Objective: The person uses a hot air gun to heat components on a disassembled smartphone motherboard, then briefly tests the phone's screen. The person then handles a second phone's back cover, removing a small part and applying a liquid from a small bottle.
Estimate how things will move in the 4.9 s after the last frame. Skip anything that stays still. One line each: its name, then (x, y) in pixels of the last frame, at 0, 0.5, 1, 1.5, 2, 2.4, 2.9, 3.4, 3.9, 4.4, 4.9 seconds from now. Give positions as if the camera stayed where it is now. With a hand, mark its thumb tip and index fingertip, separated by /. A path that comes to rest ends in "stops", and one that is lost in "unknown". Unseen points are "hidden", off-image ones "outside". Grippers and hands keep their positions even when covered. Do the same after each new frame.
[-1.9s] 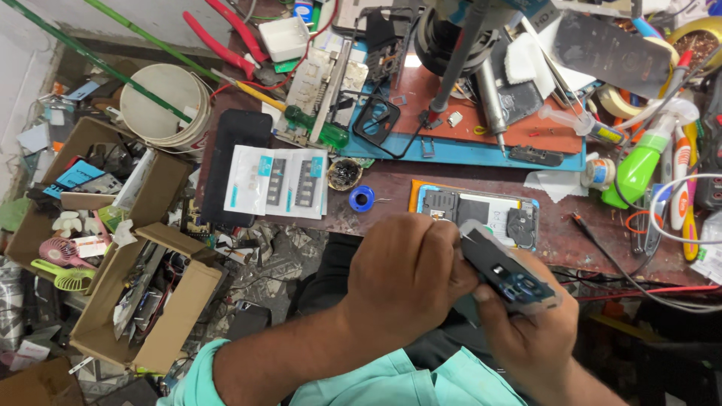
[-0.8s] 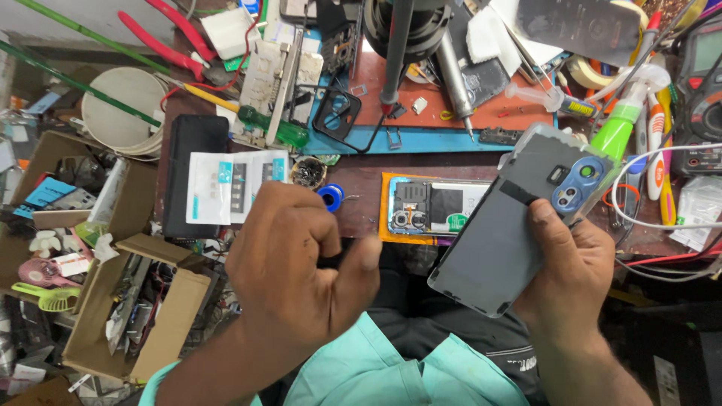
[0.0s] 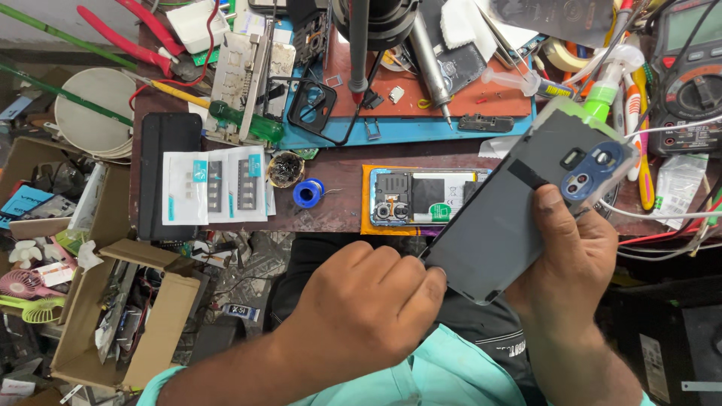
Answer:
grey phone back cover: (525, 203) (530, 204) (530, 200) (618, 171) (639, 178) (682, 169) (720, 165) outside (586, 211) outside outside
left hand: (428, 291)/(433, 275) (415, 249)/(415, 256) (431, 268)/(420, 282) (478, 372)/(454, 370) (452, 373)/(447, 365) (447, 361)/(445, 355) (469, 370)/(446, 354) outside outside (526, 242)/(513, 243) (514, 194)/(513, 192)
right hand: (554, 194)/(533, 189) (558, 197)/(536, 187) (556, 186)/(538, 177) (653, 176)/(627, 170) (699, 172)/(677, 147) outside/(717, 146) outside outside (567, 227)/(571, 209) outside outside

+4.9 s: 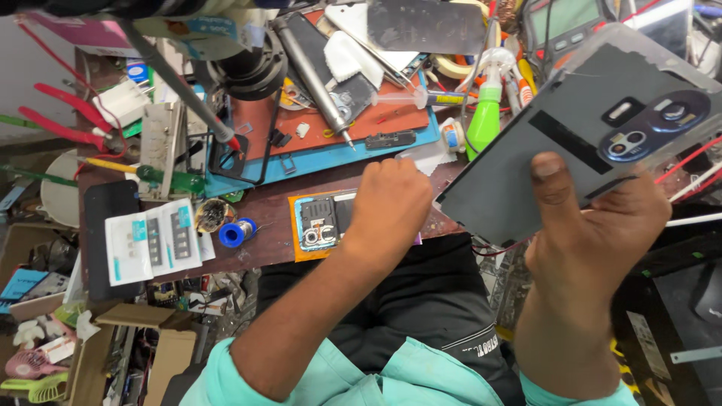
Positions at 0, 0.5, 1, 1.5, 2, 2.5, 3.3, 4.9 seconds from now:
grey phone back cover: (575, 138) (575, 141) (575, 148) (577, 149) (580, 150) (567, 141) (532, 156) (283, 313)
disassembled smartphone: (344, 217) (351, 213) (340, 221) (313, 228) (337, 227) (312, 228) stops
left hand: (415, 194)/(414, 193) (413, 184)/(410, 179) (401, 189)/(398, 177) (399, 178)/(388, 174) (401, 184)/(399, 187) (404, 163)/(389, 176) (347, 328)/(332, 334) (266, 311)/(260, 298)
right hand: (546, 156)/(559, 145) (569, 161)/(586, 140) (563, 158)/(581, 142) (569, 165)/(583, 145) (574, 167)/(590, 144) (561, 164)/(574, 140) (564, 136)/(553, 122) (316, 265)/(322, 261)

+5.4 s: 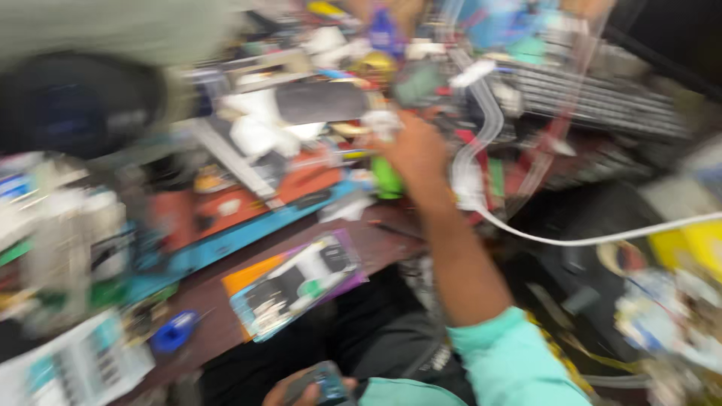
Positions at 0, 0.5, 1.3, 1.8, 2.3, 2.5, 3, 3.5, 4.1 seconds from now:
grey phone back cover: (322, 387) (307, 388) (272, 392) (242, 393) outside outside outside outside outside
green spray bottle: (386, 158) (431, 115) (375, 298) (335, 335) (319, 355) (324, 359) (317, 372) (321, 374) (341, 342)
left hand: (309, 377)/(308, 347) (265, 360)/(290, 327) (189, 399)/(284, 306) outside/(257, 316) outside/(246, 324) outside/(240, 330) outside/(141, 340) outside/(90, 364) outside
right hand: (364, 144)/(392, 117) (439, 96)/(456, 75) (371, 275)/(337, 247) (309, 352)/(290, 313) (291, 374)/(268, 336) (295, 381)/(270, 336) (297, 391)/(260, 347) (299, 389)/(274, 337) (312, 351)/(297, 310)

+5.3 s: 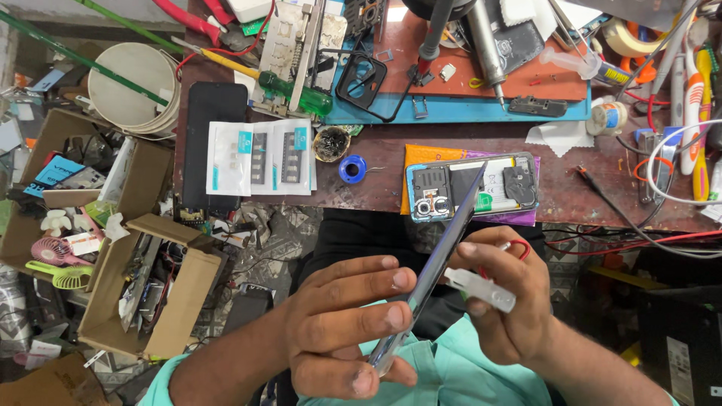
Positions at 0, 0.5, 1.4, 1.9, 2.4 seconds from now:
grey phone back cover: (433, 268) (430, 259) (430, 266) (363, 299) (425, 314)
green spray bottle: (485, 293) (473, 323) (492, 270) (592, 231) (551, 237)
left hand: (419, 371)/(369, 365) (422, 359)/(378, 355) (423, 361)/(375, 361) (359, 353)/(361, 289) (438, 370)/(469, 290)
right hand: (467, 297)/(468, 247) (446, 322)/(446, 290) (471, 260)/(481, 236) (611, 211)/(610, 179) (540, 219)/(546, 198)

